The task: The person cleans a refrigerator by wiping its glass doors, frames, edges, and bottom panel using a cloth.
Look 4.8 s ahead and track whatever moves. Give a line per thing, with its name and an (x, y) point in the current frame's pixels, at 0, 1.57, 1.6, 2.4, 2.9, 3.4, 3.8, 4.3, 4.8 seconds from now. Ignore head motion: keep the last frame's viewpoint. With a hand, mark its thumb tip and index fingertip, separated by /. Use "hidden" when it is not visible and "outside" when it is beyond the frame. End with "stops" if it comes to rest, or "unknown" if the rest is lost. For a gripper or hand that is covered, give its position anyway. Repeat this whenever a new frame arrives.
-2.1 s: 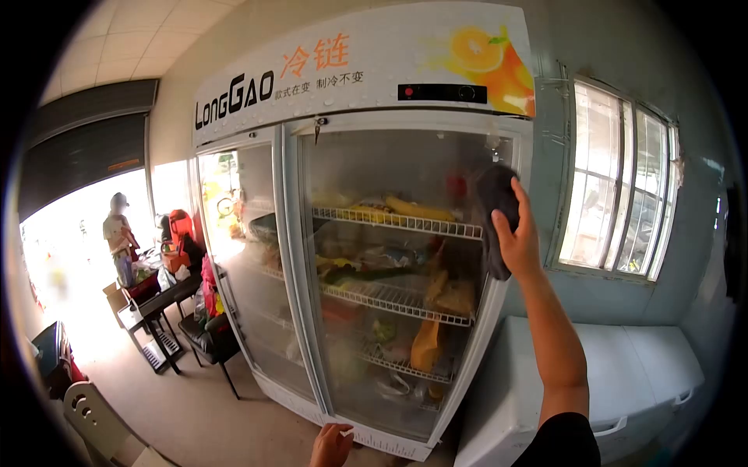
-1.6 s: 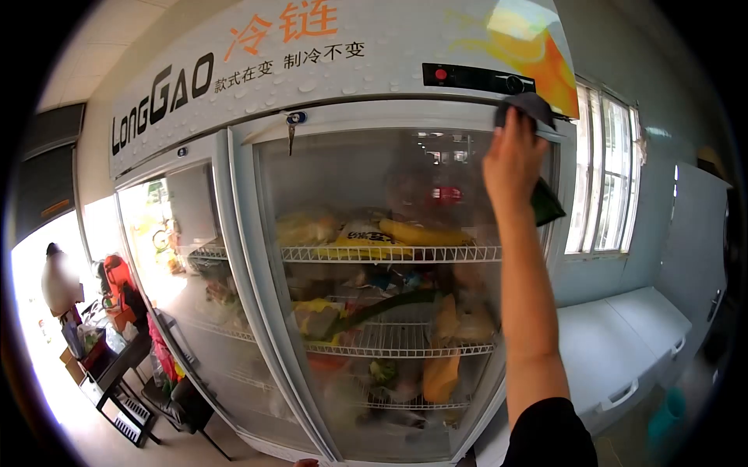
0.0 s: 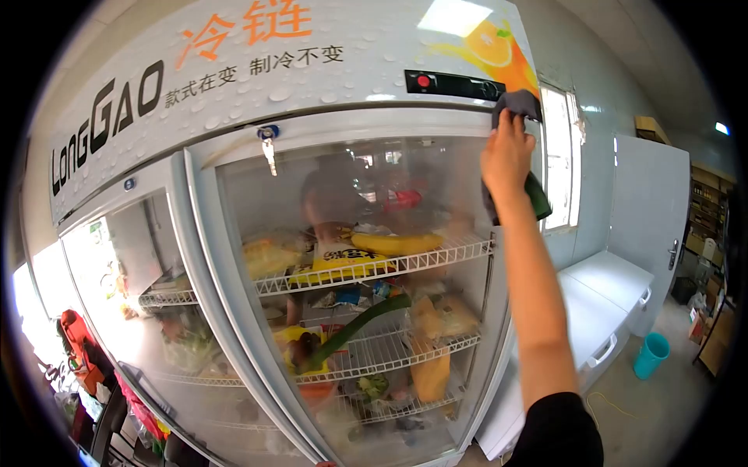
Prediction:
dark grey and green cleaning cloth: (519, 146) hidden hidden hidden (201, 202) (277, 368) (235, 248) (224, 227) (219, 245)

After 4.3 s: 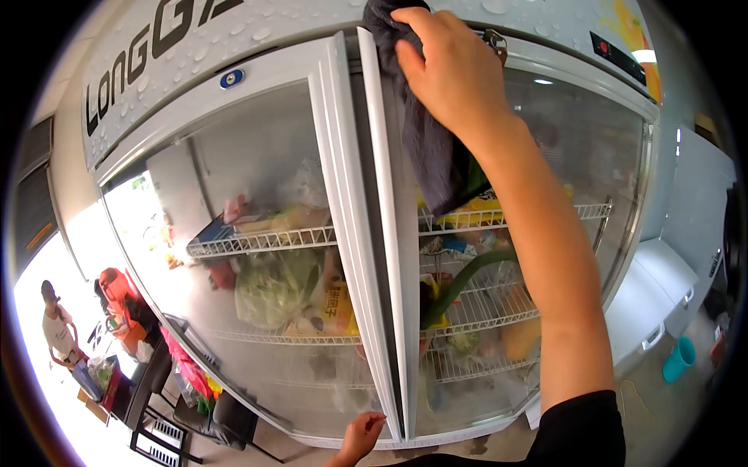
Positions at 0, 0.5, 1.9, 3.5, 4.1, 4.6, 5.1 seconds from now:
dark grey and green cleaning cloth: (430, 134) (430, 157) (593, 297) hidden (453, 347) (457, 381) (597, 308)
right hand: (399, 45)/(402, 14) (392, 76)/(382, 50) (607, 277)/(614, 270) unknown

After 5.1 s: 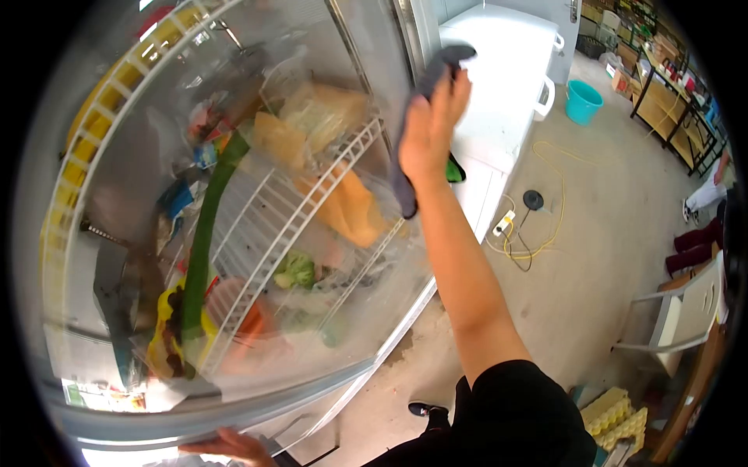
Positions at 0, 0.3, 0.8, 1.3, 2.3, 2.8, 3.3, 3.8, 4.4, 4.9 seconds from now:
dark grey and green cleaning cloth: (421, 123) (443, 202) (441, 242) (312, 384) (188, 375) (309, 388) (335, 379) (390, 347) (364, 351) (309, 394)
left hand: (215, 427)/(179, 440) (217, 433)/(189, 451) (324, 393)/(304, 405) (321, 398)/(306, 404) (321, 397)/(308, 405) (322, 398)/(307, 404) (321, 398)/(306, 404) (322, 398)/(307, 403) (321, 396)/(306, 403) (323, 403)/(309, 410)
right hand: (413, 104)/(444, 73) (448, 193)/(461, 177) (449, 230)/(459, 220) (291, 407)/(280, 411) (155, 436)/(138, 439) (279, 412)/(271, 420) (302, 400)/(297, 405) (383, 361)/(377, 362) (348, 373)/(342, 379) (286, 428)/(276, 430)

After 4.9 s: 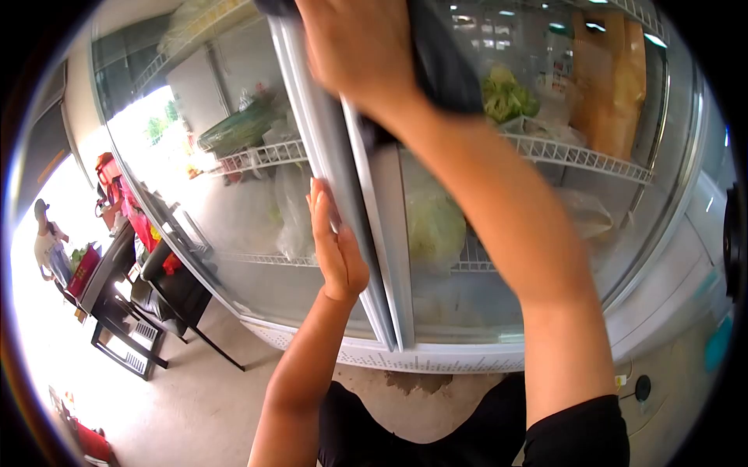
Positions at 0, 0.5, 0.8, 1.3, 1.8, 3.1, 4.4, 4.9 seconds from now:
dark grey and green cleaning cloth: (421, 64) (433, 239) (375, 147) (431, 273) (404, 264) (573, 315) (661, 235) (521, 340)
left hand: (341, 227)/(318, 192) (310, 233)/(295, 195) (312, 228)/(303, 196) (297, 239)/(288, 203) (294, 262)/(286, 233) (379, 254)/(345, 223) (382, 251)/(346, 223) (385, 253)/(347, 224)
right hand: (313, 10)/outside (381, 250)/(372, 240) (348, 143)/(338, 128) (383, 283)/(367, 275) (355, 255)/(346, 235) (580, 302)/(601, 302) (661, 223)/(679, 217) (535, 326)/(538, 338)

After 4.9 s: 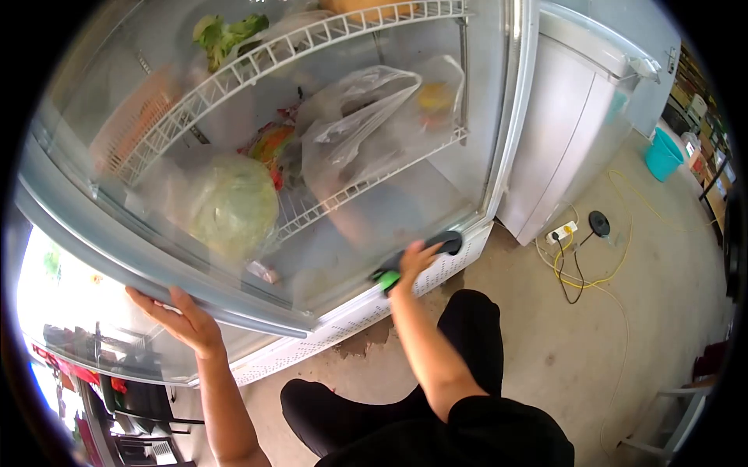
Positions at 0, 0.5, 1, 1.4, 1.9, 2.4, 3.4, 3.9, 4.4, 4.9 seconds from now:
dark grey and green cleaning cloth: (415, 259) (435, 209) (358, 303) (326, 325) (329, 320) (101, 277) (232, 326) (27, 237) (129, 342) hidden
left hand: (171, 290)/(132, 288) (174, 289)/(132, 289) (174, 293)/(128, 291) (173, 293)/(126, 292) (176, 293)/(126, 293) (146, 352)/(127, 338) (192, 392)/(189, 390) (180, 402)/(177, 401) (183, 414)/(183, 414) (182, 410)/(181, 409)
right hand: (418, 239)/(436, 245) (426, 200)/(458, 184) (370, 306)/(350, 309) (331, 329)/(313, 331) (344, 321)/(328, 317) (93, 258)/(87, 255) (228, 329)/(222, 313) unknown

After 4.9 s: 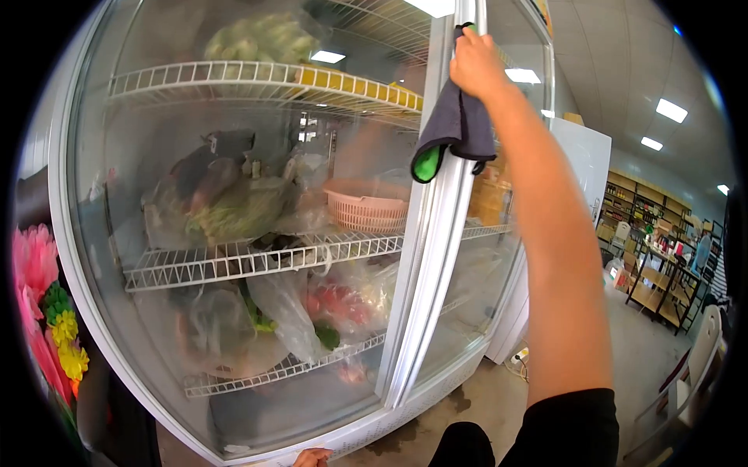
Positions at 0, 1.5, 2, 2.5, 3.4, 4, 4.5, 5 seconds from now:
dark grey and green cleaning cloth: (453, 123) hidden hidden hidden (401, 376) (383, 411) (380, 373) (423, 206)

